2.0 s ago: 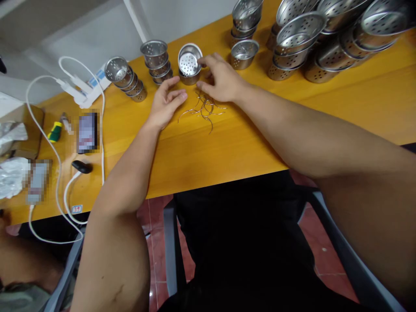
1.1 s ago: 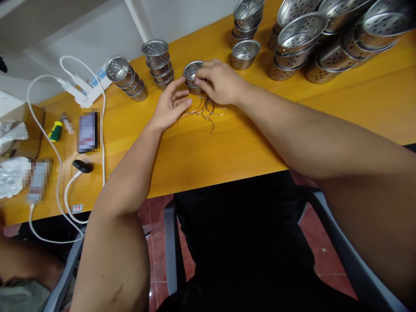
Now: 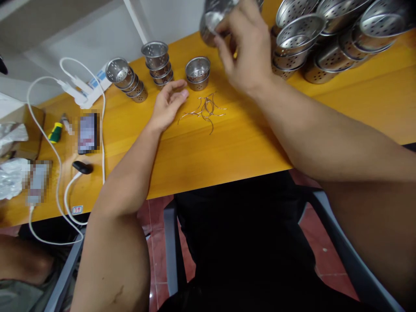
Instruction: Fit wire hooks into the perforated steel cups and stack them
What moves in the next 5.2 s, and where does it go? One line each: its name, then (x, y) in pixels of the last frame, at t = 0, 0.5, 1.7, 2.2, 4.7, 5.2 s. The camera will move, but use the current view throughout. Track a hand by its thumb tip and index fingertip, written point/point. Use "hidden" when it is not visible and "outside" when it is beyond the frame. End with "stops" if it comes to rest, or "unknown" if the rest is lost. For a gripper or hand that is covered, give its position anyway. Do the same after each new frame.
perforated steel cup: (216, 21) (179, 89) (182, 93) (173, 87) (198, 60) (198, 60)
perforated steel cup: (247, 14) (247, 14) (247, 14) (247, 14) (247, 17) (229, 9)
left hand: (184, 92)/(184, 84) (156, 68)/(179, 80) (167, 71)/(182, 82) (160, 66)/(172, 83) (179, 81)/(179, 86) (179, 82)/(179, 87)
right hand: (213, 44)/(203, 48) (178, 113)/(178, 100) (174, 103)/(195, 104) (181, 114)/(196, 109) (236, 52)/(238, 29) (238, 37)/(231, 19)

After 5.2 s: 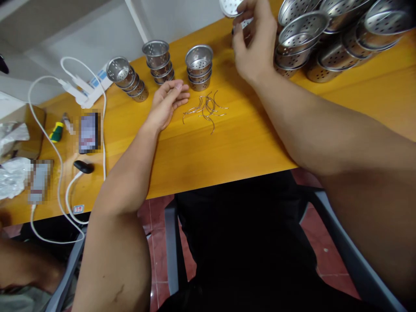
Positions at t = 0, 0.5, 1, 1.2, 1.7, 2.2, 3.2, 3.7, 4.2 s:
perforated steel cup: (231, 6) (178, 82) (179, 91) (181, 92) (182, 93) (184, 95) (180, 94) (181, 91) (199, 34)
left hand: (180, 81)/(180, 86) (165, 70)/(179, 75) (157, 62)/(182, 66) (167, 65)/(182, 66) (162, 62)/(183, 87) (162, 64)/(184, 88) (157, 63)/(181, 90) (182, 80)/(181, 83) (167, 66)/(182, 84)
right hand: (240, 35)/(233, 16) (179, 97)/(186, 95) (179, 102)/(176, 93) (179, 113)/(173, 95) (178, 105)/(186, 106) (172, 104)/(198, 103) (178, 102)/(197, 105) (184, 105)/(194, 101) (197, 54)/(195, 68)

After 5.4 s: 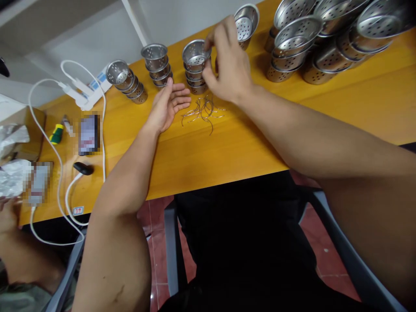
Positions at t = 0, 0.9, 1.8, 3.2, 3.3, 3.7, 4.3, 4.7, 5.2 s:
perforated steel cup: (196, 79) (181, 68) stops
perforated steel cup: (197, 88) (182, 77) stops
perforated steel cup: (195, 70) (179, 60) stops
perforated steel cup: (196, 55) (178, 44) stops
perforated steel cup: (246, 23) (242, 24) (209, 62) (179, 95) (179, 96) (179, 94) (176, 89) (178, 87) (225, 57)
perforated steel cup: hidden (234, 46) (206, 81) stops
left hand: (166, 72)/(182, 88) (165, 71)/(182, 90) (170, 72)/(181, 89) (171, 76)/(182, 91) (172, 78)/(182, 92) (176, 81)/(181, 88) (174, 81)/(175, 86) (178, 86)/(178, 82) (177, 86)/(179, 86)
right hand: (202, 69)/(197, 55) (224, 67)/(226, 51) (202, 82)/(208, 83) (178, 106)/(193, 104) (178, 108)/(196, 104) (176, 99)/(196, 99) (187, 119)/(196, 114) (187, 100)/(189, 94) (230, 64)/(225, 62)

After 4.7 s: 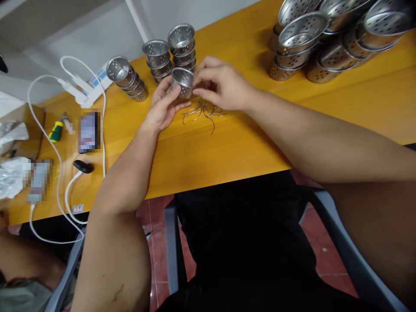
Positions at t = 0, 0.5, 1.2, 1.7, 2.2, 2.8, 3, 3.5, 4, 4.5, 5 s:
perforated steel cup: (183, 82) (230, 53) (228, 56) (228, 56) (228, 56) (228, 56) (228, 56) (228, 56) (228, 56) (220, 67) (220, 67)
perforated steel cup: (213, 73) (213, 73) (206, 74) (184, 93) (185, 93) (179, 89) (181, 89) (189, 64) (224, 46) (226, 49) (223, 50)
left hand: (181, 83)/(181, 78) (180, 82)/(182, 82) (181, 85)/(183, 84) (183, 77)/(186, 86) (183, 79)/(186, 84) (174, 75)/(178, 83) (174, 72)/(180, 85) (176, 73)/(185, 82) (178, 75)/(186, 87) (180, 77)/(186, 87) (181, 75)/(187, 88)
right hand: (190, 97)/(192, 91) (233, 61)/(229, 59) (204, 90)/(212, 88) (179, 111)/(194, 102) (183, 102)/(195, 99) (189, 109)/(199, 104) (188, 116)/(198, 101) (197, 87)/(202, 83) (228, 60)/(220, 59) (233, 66)/(229, 60) (227, 64)/(221, 46)

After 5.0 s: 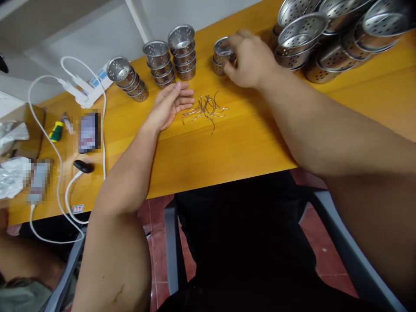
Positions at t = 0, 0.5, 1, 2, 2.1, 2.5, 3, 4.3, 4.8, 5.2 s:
perforated steel cup: (302, 34) hidden hidden (180, 81) (181, 83) (182, 86) (182, 85) (215, 30) (228, 32) (226, 39)
perforated steel cup: (292, 58) hidden hidden (173, 101) (172, 103) (177, 105) (178, 104) (180, 101) stops
left hand: (182, 75)/(187, 88) (182, 76)/(187, 87) (181, 76)/(187, 88) (160, 69)/(181, 86) (160, 70)/(181, 88) (167, 75)/(181, 87) (171, 73)/(181, 83) (164, 73)/(187, 86) (164, 73)/(187, 87) (166, 71)/(183, 86)
right hand: (227, 64)/(221, 47) (261, 57)/(270, 56) (253, 40)/(272, 7) (185, 85)/(185, 76) (187, 90)/(184, 84) (181, 104)/(190, 104) (182, 95)/(196, 96) (217, 47)/(216, 54) (230, 51)/(222, 47) (229, 56)/(221, 54)

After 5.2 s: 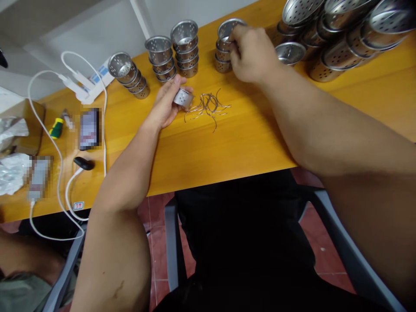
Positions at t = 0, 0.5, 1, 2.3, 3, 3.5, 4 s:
perforated steel cup: (183, 98) (182, 93) (182, 96) (184, 90) (238, 10) (231, 21) (228, 26)
left hand: (169, 67)/(186, 83) (162, 59)/(182, 83) (169, 58)/(181, 91) (166, 61)/(181, 81) (165, 60)/(185, 84) stops
right hand: (232, 53)/(224, 51) (199, 89)/(190, 87) (188, 111)/(188, 108) (185, 109)/(188, 92) (244, 30)/(232, 29) (235, 45)/(228, 34) (233, 46)/(226, 33)

